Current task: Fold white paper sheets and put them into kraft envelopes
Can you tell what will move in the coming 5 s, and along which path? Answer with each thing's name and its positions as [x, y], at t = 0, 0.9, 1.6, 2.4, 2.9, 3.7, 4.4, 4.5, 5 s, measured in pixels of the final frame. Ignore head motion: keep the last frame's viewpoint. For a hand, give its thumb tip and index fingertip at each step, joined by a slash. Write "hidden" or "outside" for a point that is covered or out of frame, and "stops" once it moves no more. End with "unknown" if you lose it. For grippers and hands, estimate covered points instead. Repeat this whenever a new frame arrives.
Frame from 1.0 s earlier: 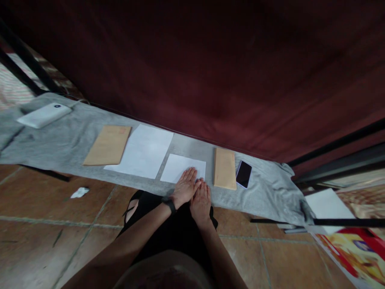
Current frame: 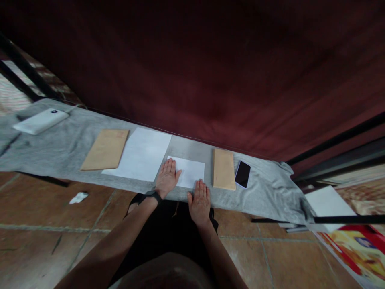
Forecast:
left hand: [179, 172]/[174, 162] [178, 178]/[174, 166] [178, 178]/[174, 166] [176, 183]/[172, 171] [176, 183]/[172, 170] [175, 183]/[171, 171] [183, 172]/[185, 163] stops
right hand: [190, 195]/[197, 183] [189, 171]/[195, 162] [188, 184]/[193, 174] [192, 195]/[198, 183] [191, 195]/[197, 182] [191, 194]/[199, 183] [187, 173]/[186, 166] stops

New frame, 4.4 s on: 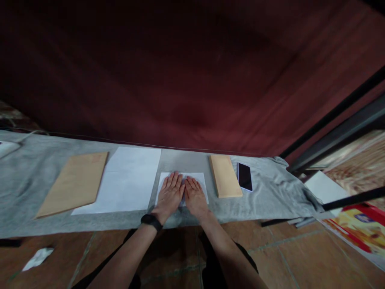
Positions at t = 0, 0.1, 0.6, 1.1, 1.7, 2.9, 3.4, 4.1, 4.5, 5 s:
folded white paper sheet: [182, 189] [183, 188] [182, 189] [183, 189] [181, 189] [182, 189] [182, 189] [185, 180] [177, 171] [183, 183]
left hand: [182, 188]/[182, 178] [180, 189]/[182, 177] [179, 188]/[180, 177] [176, 188]/[170, 176] [189, 196]/[185, 182] [173, 189]/[168, 178] [191, 208]/[186, 190] [185, 190]/[187, 179] [177, 179]/[179, 180] [169, 188]/[163, 175]
right hand: [187, 189]/[184, 180] [187, 186]/[184, 177] [186, 188]/[186, 177] [191, 188]/[197, 177] [193, 188]/[199, 177] [193, 191]/[199, 179] [203, 191]/[206, 183] [208, 174]/[201, 177] [196, 182]/[193, 182] [200, 191]/[200, 191]

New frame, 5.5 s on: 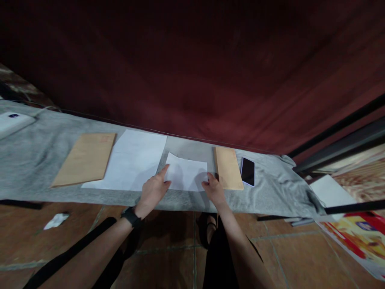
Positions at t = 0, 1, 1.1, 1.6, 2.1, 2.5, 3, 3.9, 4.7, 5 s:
left hand: [168, 181]/[166, 166] [182, 176]/[187, 164] [183, 176]/[187, 165] [172, 170]/[170, 159] [167, 173]/[171, 163] [167, 173]/[171, 163] [177, 171]/[178, 161] [188, 174]/[187, 164] [189, 174]/[185, 163] [185, 172]/[180, 161]
right hand: [205, 183]/[205, 174] [185, 171]/[185, 163] [185, 171]/[185, 163] [185, 174]/[187, 164] [187, 173]/[189, 164] [184, 173]/[186, 164] [186, 172]/[187, 163] [188, 173]/[188, 163] [186, 172]/[186, 162] [188, 172]/[190, 162]

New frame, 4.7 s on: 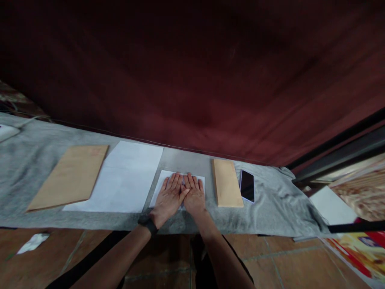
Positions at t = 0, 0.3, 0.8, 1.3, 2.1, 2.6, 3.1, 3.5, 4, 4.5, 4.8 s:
left hand: [186, 191]/[182, 178] [183, 188]/[177, 176] [178, 187]/[174, 175] [176, 188]/[175, 175] [176, 189]/[170, 176] [183, 197]/[183, 183] [181, 197]/[178, 183] [179, 197]/[179, 184] [179, 195]/[180, 183] [189, 189]/[185, 177] [184, 188]/[181, 176]
right hand: [183, 187]/[184, 177] [186, 187]/[187, 176] [190, 188]/[197, 177] [182, 190]/[185, 179] [187, 191]/[192, 179] [188, 191]/[192, 179] [189, 189]/[194, 179] [182, 193]/[182, 182] [184, 193]/[185, 181] stops

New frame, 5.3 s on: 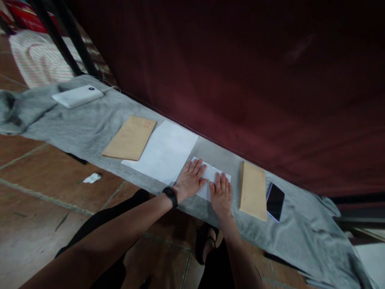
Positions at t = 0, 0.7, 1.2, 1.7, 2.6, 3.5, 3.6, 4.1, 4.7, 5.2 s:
left hand: [206, 180]/[205, 167] [205, 181]/[204, 167] [205, 180]/[204, 166] [204, 180]/[204, 167] [204, 193]/[204, 177] [200, 190]/[202, 176] [199, 190]/[201, 175] [200, 192]/[204, 178] [202, 183]/[201, 170] [201, 173]/[202, 163]
right hand: [212, 185]/[218, 175] [215, 188]/[224, 177] [217, 184]/[226, 176] [210, 183]/[215, 173] [214, 186]/[220, 176] [206, 196]/[210, 183] [208, 196]/[214, 183] [217, 199]/[220, 184] [219, 197]/[224, 185] [223, 189]/[231, 183]

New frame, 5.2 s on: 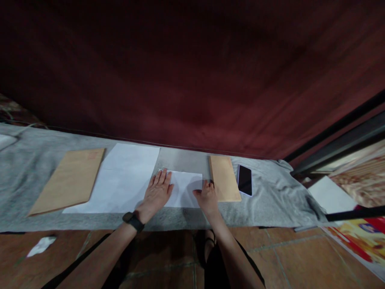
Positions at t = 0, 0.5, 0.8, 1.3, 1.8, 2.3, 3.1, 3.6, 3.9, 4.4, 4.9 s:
left hand: [171, 185]/[170, 174] [172, 179]/[169, 166] [173, 183]/[171, 185] [167, 190]/[166, 191] [164, 191]/[163, 182] [191, 210]/[187, 190] [180, 210]/[172, 191] [179, 211]/[170, 190] [178, 210]/[168, 190] [176, 213]/[169, 191] [186, 207]/[188, 197]
right hand: [198, 190]/[203, 182] [202, 181]/[199, 181] [203, 174]/[200, 175] [182, 192]/[182, 179] [181, 204]/[183, 189] [184, 206]/[182, 191] [191, 205]/[195, 189] [190, 205]/[193, 189] [189, 211]/[191, 194] [192, 210]/[195, 194] [196, 196]/[194, 189]

